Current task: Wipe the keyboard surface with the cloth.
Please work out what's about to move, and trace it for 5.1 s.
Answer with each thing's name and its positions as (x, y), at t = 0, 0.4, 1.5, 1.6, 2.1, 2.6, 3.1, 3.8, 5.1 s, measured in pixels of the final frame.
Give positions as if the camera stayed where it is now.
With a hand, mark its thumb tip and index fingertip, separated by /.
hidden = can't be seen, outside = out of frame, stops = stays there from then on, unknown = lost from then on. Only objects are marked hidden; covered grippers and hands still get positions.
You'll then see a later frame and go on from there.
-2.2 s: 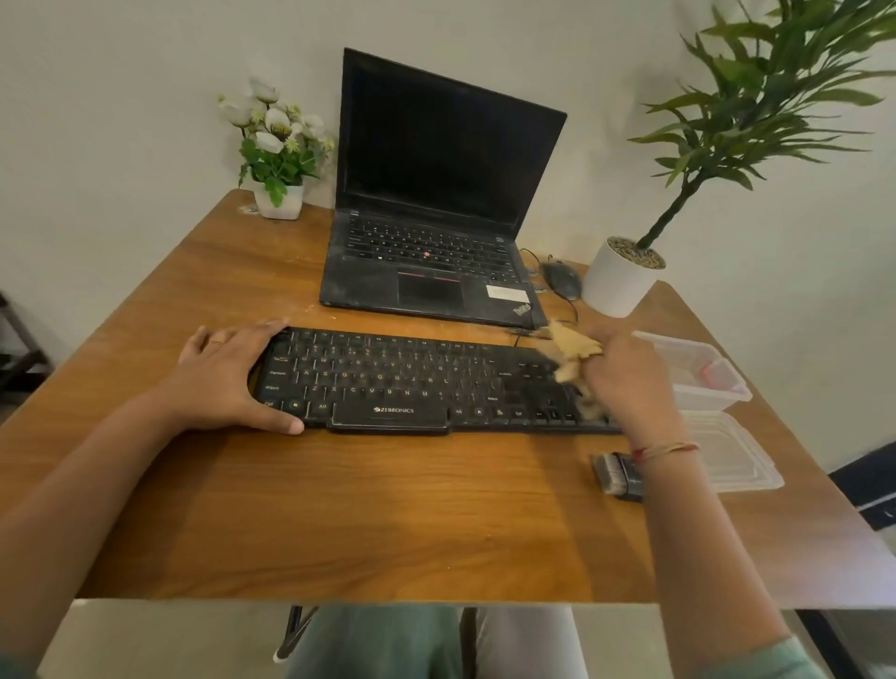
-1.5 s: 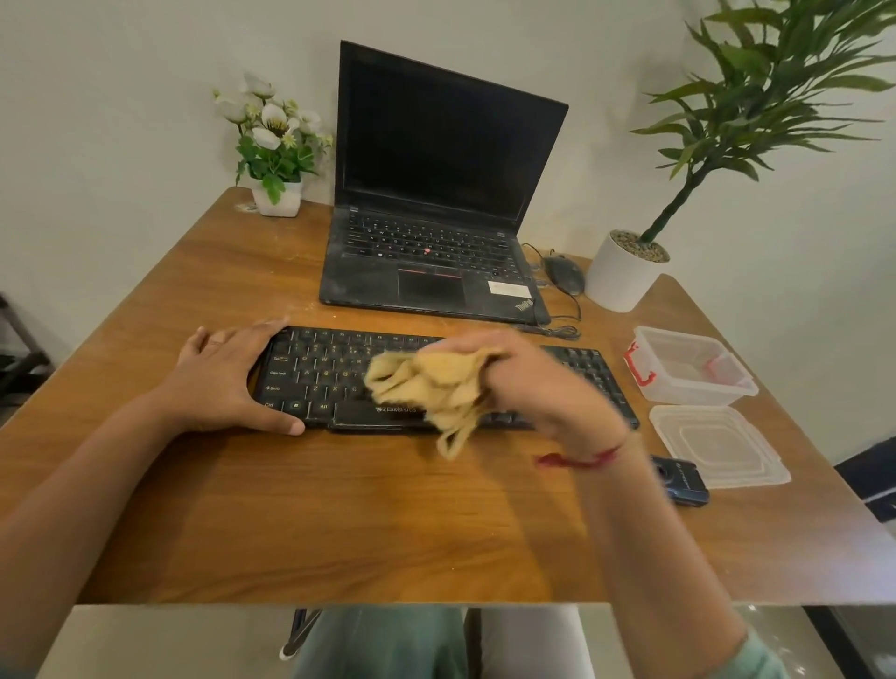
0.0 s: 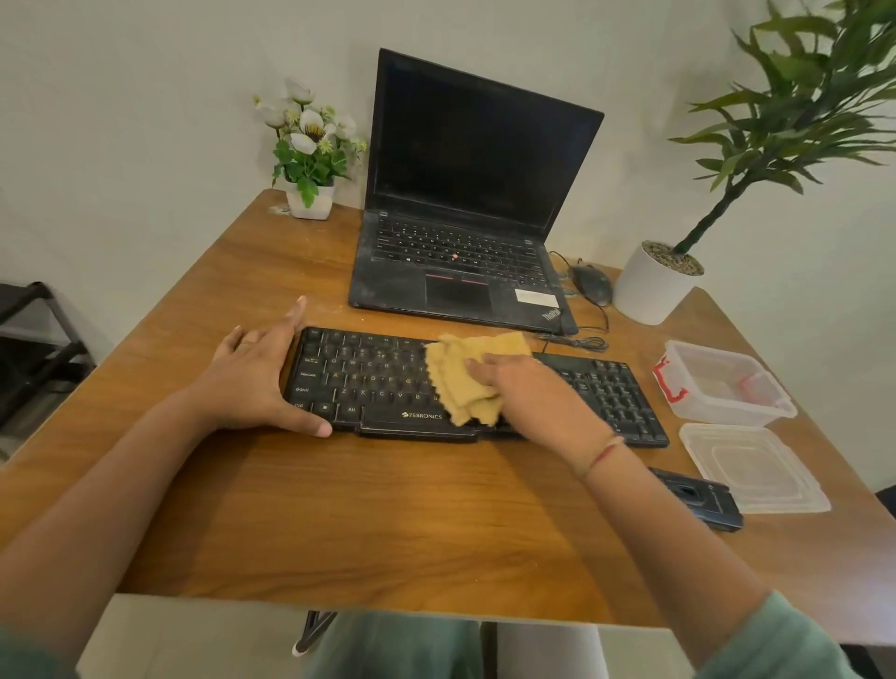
yellow cleaning cloth: (469, 372) (593, 383) (511, 438) (558, 436) (594, 356) (604, 384) (419, 389) (382, 401) (338, 383)
right hand: (507, 386)/(464, 352) (622, 401)/(605, 389) (544, 459)/(494, 435) (595, 447)/(545, 431) (629, 364)/(600, 343) (633, 396)/(620, 388) (430, 402)/(429, 420) (398, 407)/(399, 418) (368, 348)/(352, 366)

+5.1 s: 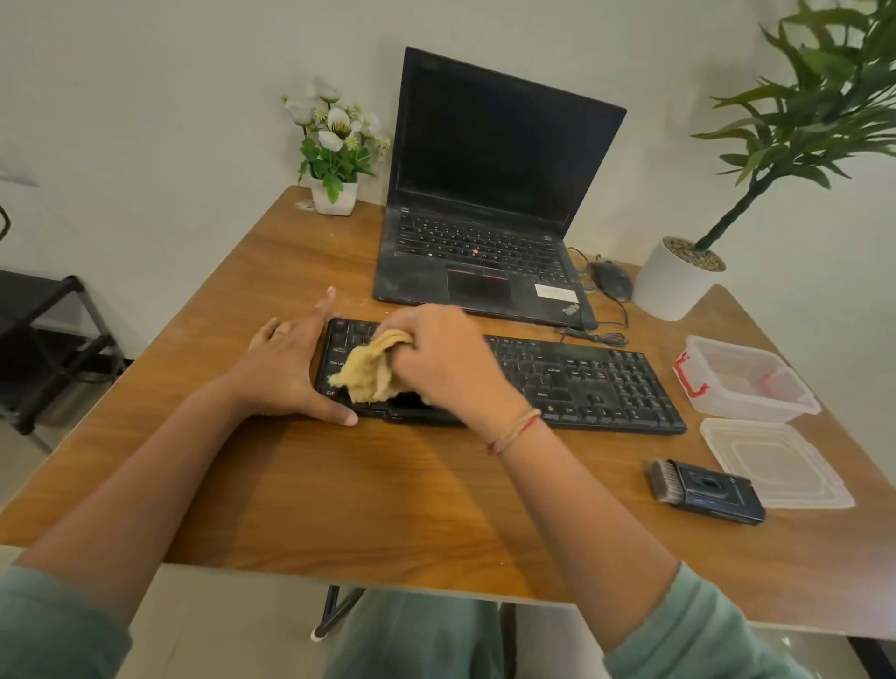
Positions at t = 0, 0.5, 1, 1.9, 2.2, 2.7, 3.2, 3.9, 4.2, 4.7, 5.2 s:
yellow cleaning cloth: (370, 371) (422, 384) (495, 406) (635, 381) (602, 379) (419, 420) (627, 349) (477, 331) (438, 358) (670, 398) (446, 422)
right hand: (399, 338)/(383, 355) (432, 393)/(417, 363) (530, 439)/(493, 424) (650, 395)/(647, 397) (597, 397)/(595, 396) (443, 401)/(423, 417) (639, 360)/(644, 364) (440, 335)/(425, 333) (477, 333)/(441, 324) (616, 389)/(614, 385) (478, 392)/(439, 399)

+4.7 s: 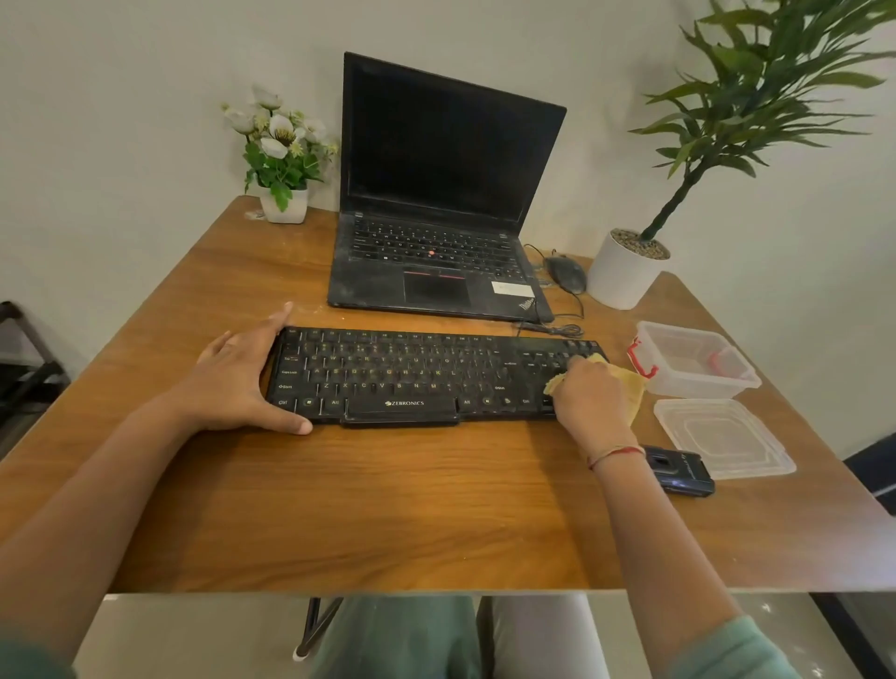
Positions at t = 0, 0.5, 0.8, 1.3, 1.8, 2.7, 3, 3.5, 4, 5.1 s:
yellow cleaning cloth: (620, 382) (399, 422) (597, 359) (351, 416) (620, 370) (401, 399) (495, 388) (579, 417) (540, 435) (480, 419)
left hand: (310, 426)/(291, 302) (310, 428)/(292, 303) (309, 426)/(291, 302) (309, 425)/(291, 303) (310, 428)/(291, 301) (309, 428)/(290, 300) (317, 412)/(297, 302) (302, 378)/(279, 292) (317, 398)/(300, 312) (486, 414)/(443, 400)
right hand: (570, 378)/(569, 374) (429, 390)/(389, 400) (577, 379)/(567, 366) (356, 433)/(327, 432) (636, 376)/(631, 367) (429, 380)/(393, 373) (505, 381)/(492, 377) (598, 387)/(586, 386) (551, 395)/(542, 397) (541, 384)/(532, 383)

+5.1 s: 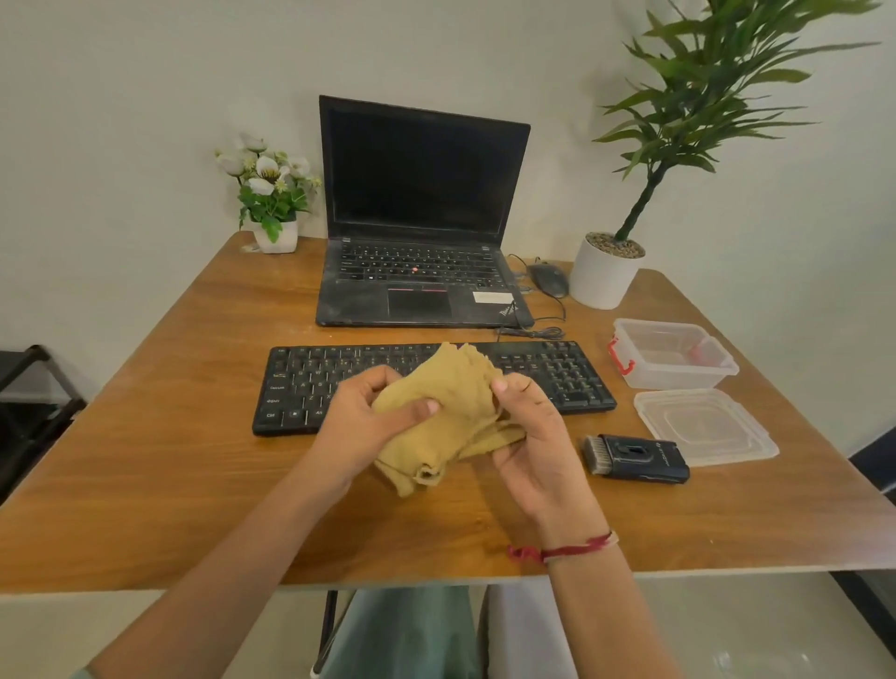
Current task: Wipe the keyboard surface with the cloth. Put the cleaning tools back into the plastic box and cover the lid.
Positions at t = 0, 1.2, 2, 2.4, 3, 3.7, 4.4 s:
yellow cleaning cloth: (442, 416) (471, 422) (544, 395) (645, 337) (683, 332) (642, 447) (613, 447)
left hand: (448, 411)/(411, 402) (429, 381)/(436, 375) (505, 344)/(510, 340) (602, 312)/(602, 312) (636, 317)/(641, 302) (617, 406)/(593, 378) (422, 356)/(385, 284)
right hand: (494, 380)/(488, 380) (496, 411)/(501, 395) (577, 368)/(574, 368) (695, 330)/(699, 313) (722, 324)/(709, 314) (680, 413)/(692, 408) (551, 374)/(578, 351)

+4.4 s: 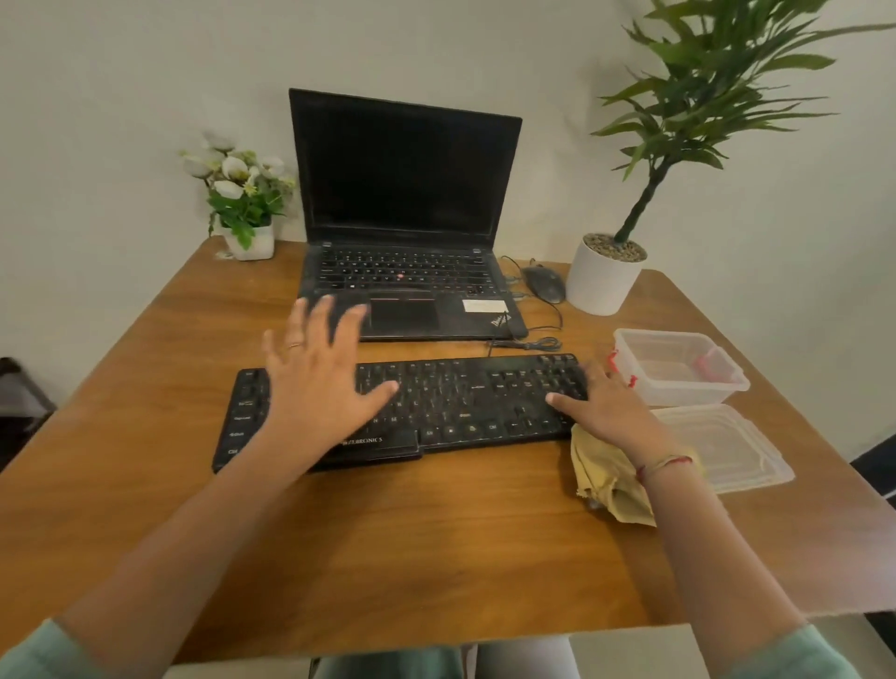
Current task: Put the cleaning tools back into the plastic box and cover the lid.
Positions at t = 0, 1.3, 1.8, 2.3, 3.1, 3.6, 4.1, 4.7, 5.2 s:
black keyboard: (413, 409) (412, 374) (410, 379) (417, 374) (417, 373) (413, 372) (407, 376) stops
left hand: (401, 380)/(359, 301) (315, 348)/(242, 317) (307, 351)/(231, 323) (306, 431)/(249, 314) (311, 435)/(234, 322) (310, 427)/(227, 324) (367, 420)/(319, 349) (565, 489)/(561, 450) (577, 457)/(587, 439)
right hand: (545, 394)/(574, 366) (534, 347)/(560, 372) (558, 343)/(570, 365) (555, 337)/(563, 354) (544, 349)/(567, 359) (550, 409)/(571, 386) (526, 400)/(551, 349) (632, 453)/(639, 421) (626, 464)/(615, 476)

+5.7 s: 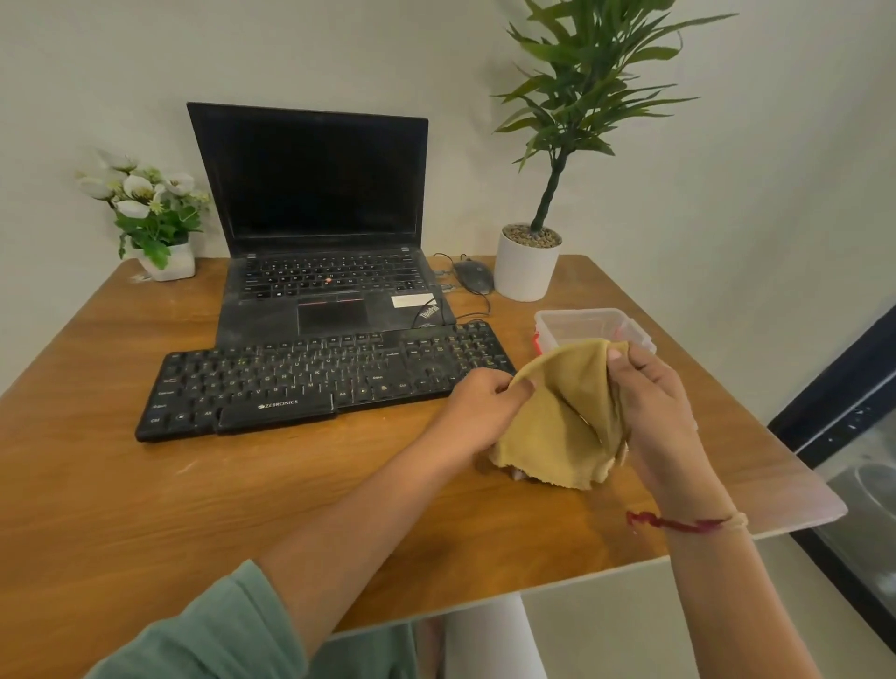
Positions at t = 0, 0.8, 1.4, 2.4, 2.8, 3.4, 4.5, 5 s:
yellow cleaning cloth: (566, 414) (424, 408) (466, 433) (611, 313) (592, 334) (585, 350) (583, 331) (583, 331)
left hand: (538, 374)/(516, 413) (420, 344)/(427, 390) (467, 357)/(486, 375) (576, 298)/(566, 305) (555, 323)/(559, 308) (569, 350)/(565, 338) (557, 428)/(538, 399) (542, 477)/(523, 429)
right hand: (607, 347)/(583, 363) (408, 441)/(400, 394) (487, 423)/(487, 406) (661, 283)/(635, 280) (620, 308)/(597, 306) (586, 339)/(575, 339) (559, 436)/(534, 399) (542, 483)/(525, 436)

